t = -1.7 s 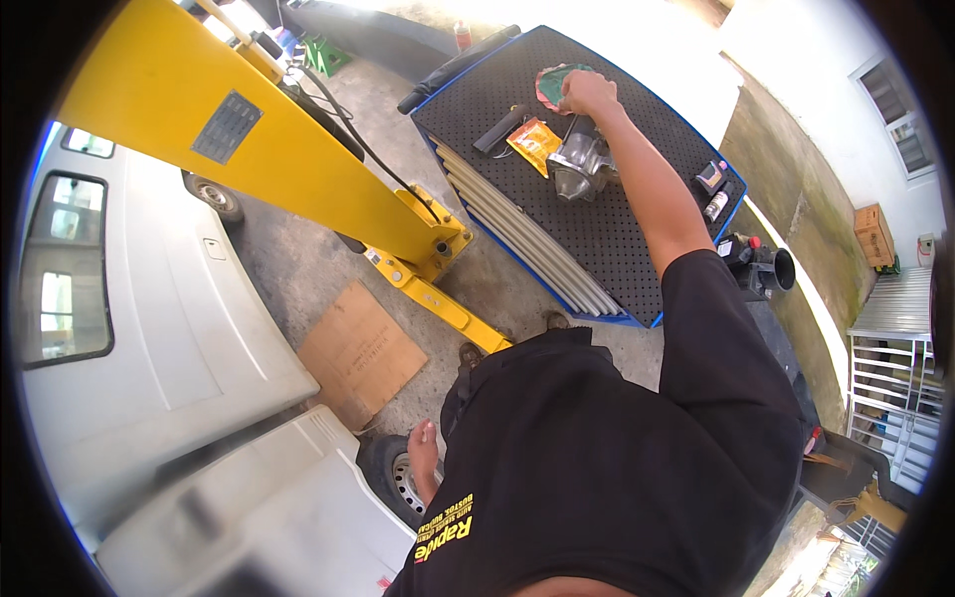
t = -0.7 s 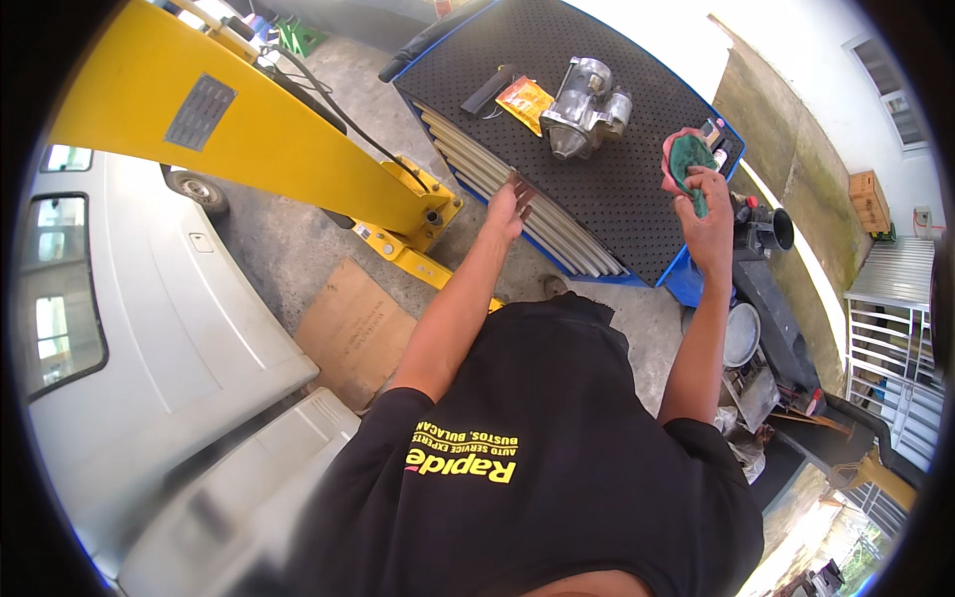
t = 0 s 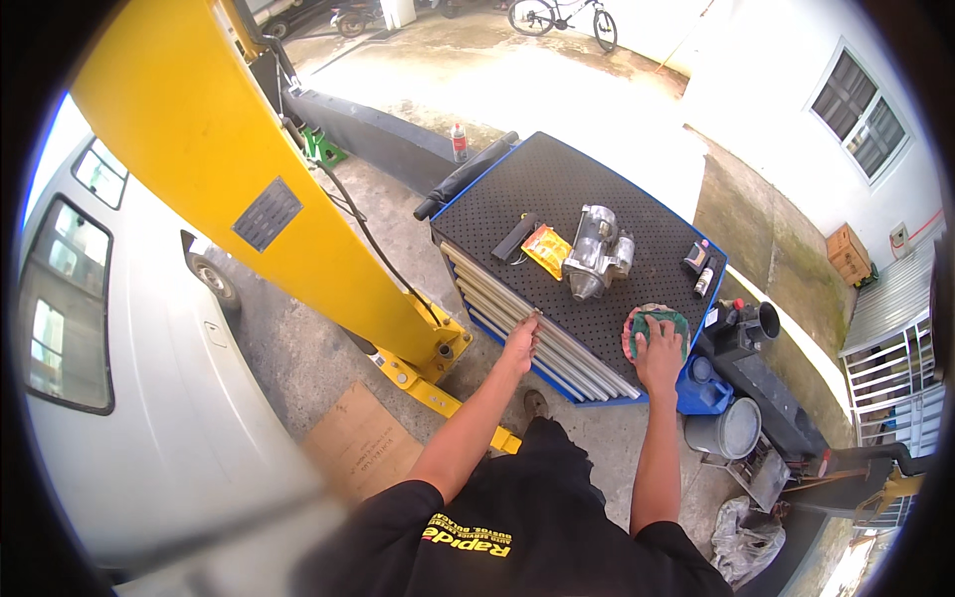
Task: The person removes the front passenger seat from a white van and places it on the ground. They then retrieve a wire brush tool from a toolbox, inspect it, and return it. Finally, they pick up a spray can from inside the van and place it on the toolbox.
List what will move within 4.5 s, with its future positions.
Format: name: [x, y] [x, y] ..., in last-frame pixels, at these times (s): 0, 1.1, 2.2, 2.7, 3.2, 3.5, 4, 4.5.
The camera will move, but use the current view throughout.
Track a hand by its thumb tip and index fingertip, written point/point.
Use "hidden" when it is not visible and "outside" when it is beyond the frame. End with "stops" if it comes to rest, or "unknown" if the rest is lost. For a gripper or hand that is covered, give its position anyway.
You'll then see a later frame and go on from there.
round green and red rag: [654, 331] [545, 374] [482, 408] [482, 412] [481, 409] [488, 396] [483, 404] [481, 406]
blue toolbox socket drawer: [539, 319] [489, 365] [494, 374] stops
left hand: [536, 312]/[542, 319] [462, 405]/[465, 412] [409, 391]/[415, 382] [211, 491]/[208, 426] unknown
right hand: [641, 340]/[653, 319] [535, 376]/[545, 364] [489, 393]/[492, 385] stops

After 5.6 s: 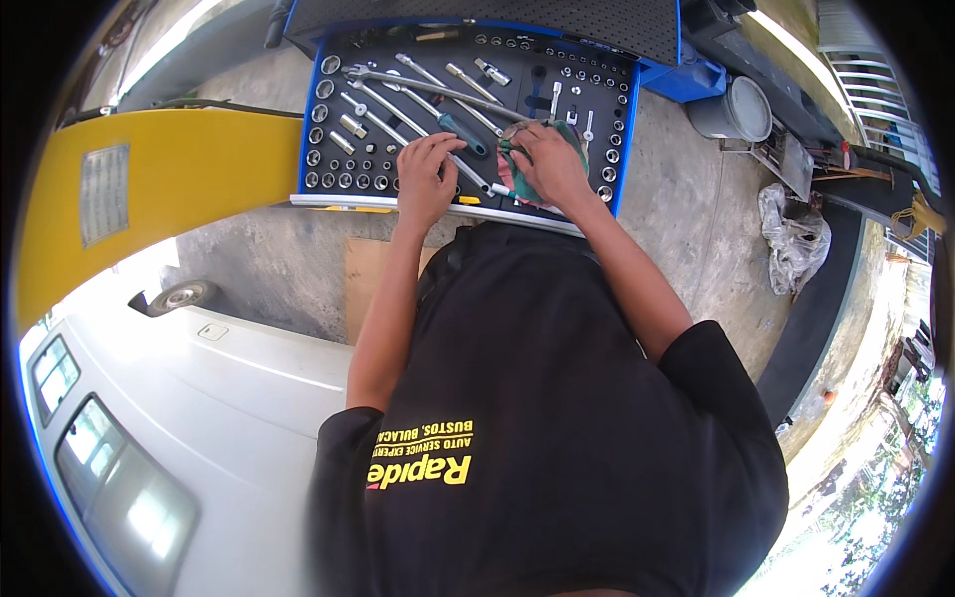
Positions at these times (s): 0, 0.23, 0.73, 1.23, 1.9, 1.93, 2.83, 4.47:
round green and red rag: [534, 161] [567, 165] [562, 192] [567, 158] [546, 154] [549, 154] [578, 200] hidden
blue toolbox socket drawer: [467, 127] [467, 127] [467, 127] [467, 127] [459, 127] [457, 128] [426, 189] hidden
white van driver's door: hidden hidden hidden hidden hidden hidden [532, 531] [640, 465]
left hand: [450, 158]/[462, 144] [493, 186]/[497, 168] [499, 183]/[500, 172] [443, 177]/[447, 163] [428, 208]/[417, 195] [428, 207]/[418, 194] [428, 438]/[424, 428] [581, 376]/[572, 381]
right hand: [519, 150]/[519, 140] [563, 146]/[567, 134] [560, 166]/[564, 156] [569, 139]/[574, 125] [545, 150]/[545, 133] [549, 152]/[549, 135] [450, 229]/[442, 225] [401, 483]/[406, 488]

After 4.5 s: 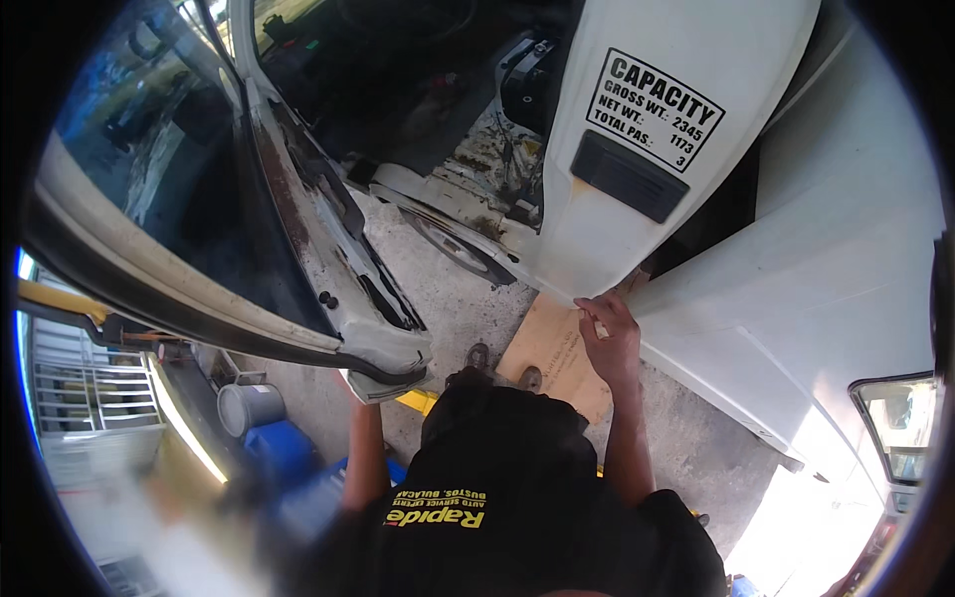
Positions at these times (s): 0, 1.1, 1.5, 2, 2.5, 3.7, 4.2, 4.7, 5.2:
white van driver's door: [276, 224] [262, 255] [249, 260] [246, 257] [269, 92] stops
screwdriver and ratchet bunch: hidden [517, 157] [525, 175] [545, 204] [515, 161] [490, 173] [490, 168] [504, 177] [498, 168]
spray can with red nozzle: hidden [438, 72] [438, 72] [438, 72] [438, 72] [442, 85] [450, 89] [429, 14] [405, 31]
left hand: [331, 349]/[348, 331] [327, 397]/[339, 393] [342, 397]/[352, 394] [353, 394]/[361, 392] [357, 373]/[363, 371] [438, 93]/[447, 79] [447, 124]/[440, 97] [450, 53]/[447, 30] [419, 54]/[418, 47]
right hand: [585, 314]/[582, 302] [511, 166]/[520, 169] [515, 178]/[526, 180] [531, 196]/[545, 201] [505, 164]/[520, 171] [477, 175]/[491, 176] [480, 172]/[491, 176] [493, 174]/[501, 182] [492, 173]/[505, 175]

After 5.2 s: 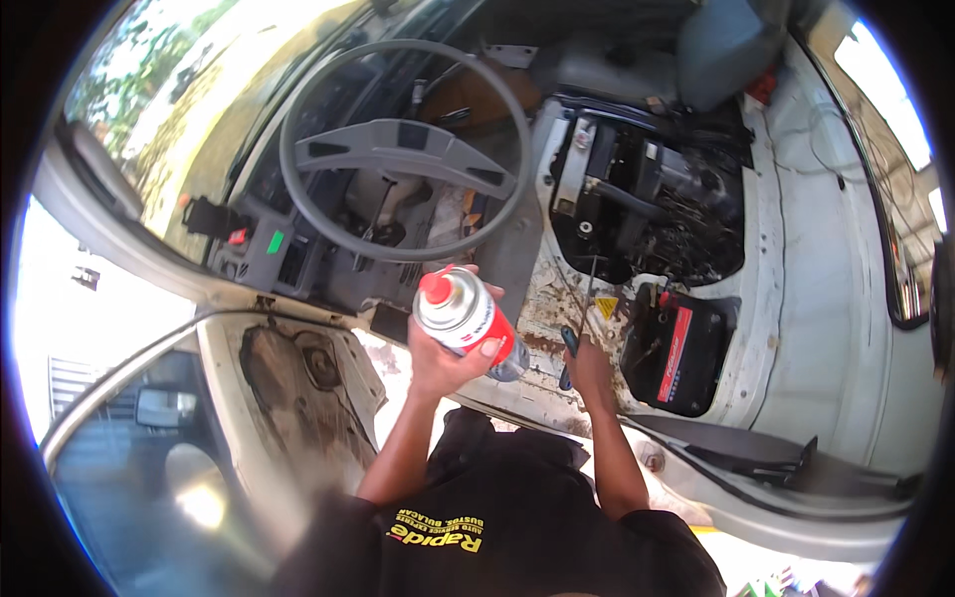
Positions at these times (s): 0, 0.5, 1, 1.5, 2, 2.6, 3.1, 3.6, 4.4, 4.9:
screwdriver and ratchet bunch: [573, 343] [569, 326] [579, 321] [577, 329] [575, 326] [554, 356] [516, 443] outside outside outside
spray can with red nozzle: [470, 322] [165, 226] [204, 245] [516, 186] [458, 337] [470, 383] [519, 525] outside outside outside
left hand: [500, 343]/[470, 274] [174, 212]/[147, 198] [210, 228]/[176, 205] [543, 257]/[527, 179] [466, 373]/[468, 315] [480, 428]/[506, 363] [561, 530]/[543, 479] outside outside outside
right hand: [568, 355]/[582, 351] [565, 335]/[576, 329] [569, 341]/[586, 335] [570, 345]/[587, 342] [567, 346]/[573, 342] [522, 361]/[540, 350] [537, 467]/[522, 452] outside outside outside

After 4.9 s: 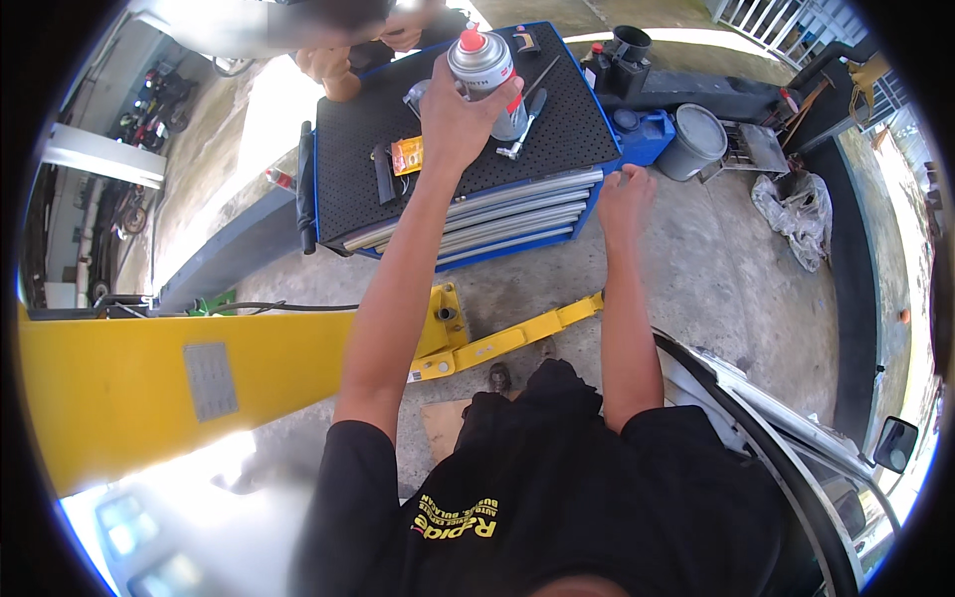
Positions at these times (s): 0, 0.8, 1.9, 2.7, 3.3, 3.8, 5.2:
white van driver's door: [754, 425] [725, 497] [772, 542] hidden hidden hidden hidden
spray can with red nozzle: [488, 82] [568, 96] hidden hidden hidden hidden hidden
left hand: [522, 86]/[475, 57] [535, 213]/[530, 187] [768, 343]/[765, 342] unknown
right hand: [612, 173]/[627, 167] [581, 400]/[586, 401] [782, 418]/[779, 417] unknown

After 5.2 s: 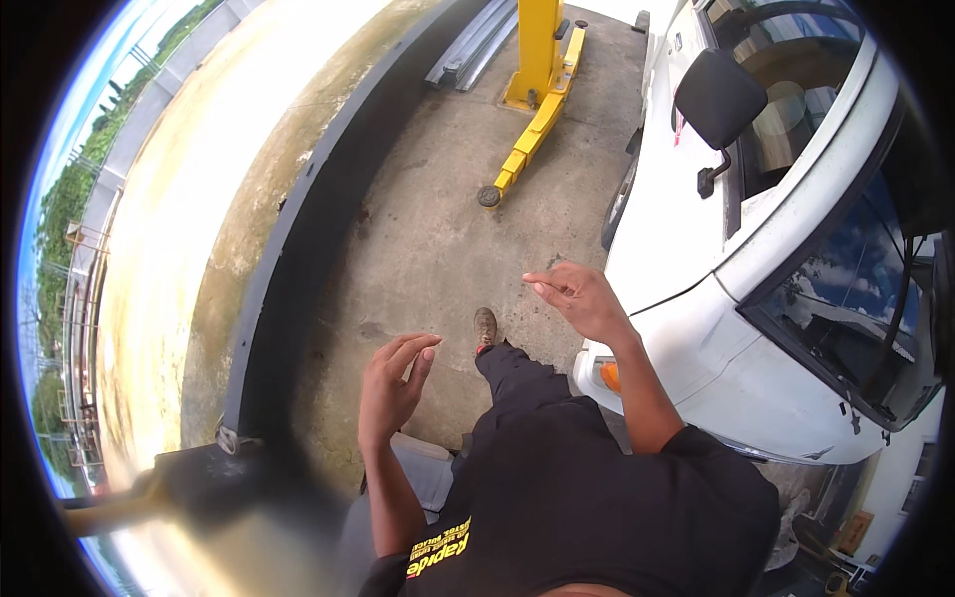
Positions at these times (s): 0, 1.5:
left hand: [430, 348]/[433, 337] [546, 5]/[554, 4]
right hand: [536, 286]/[529, 275] [657, 57]/[656, 71]

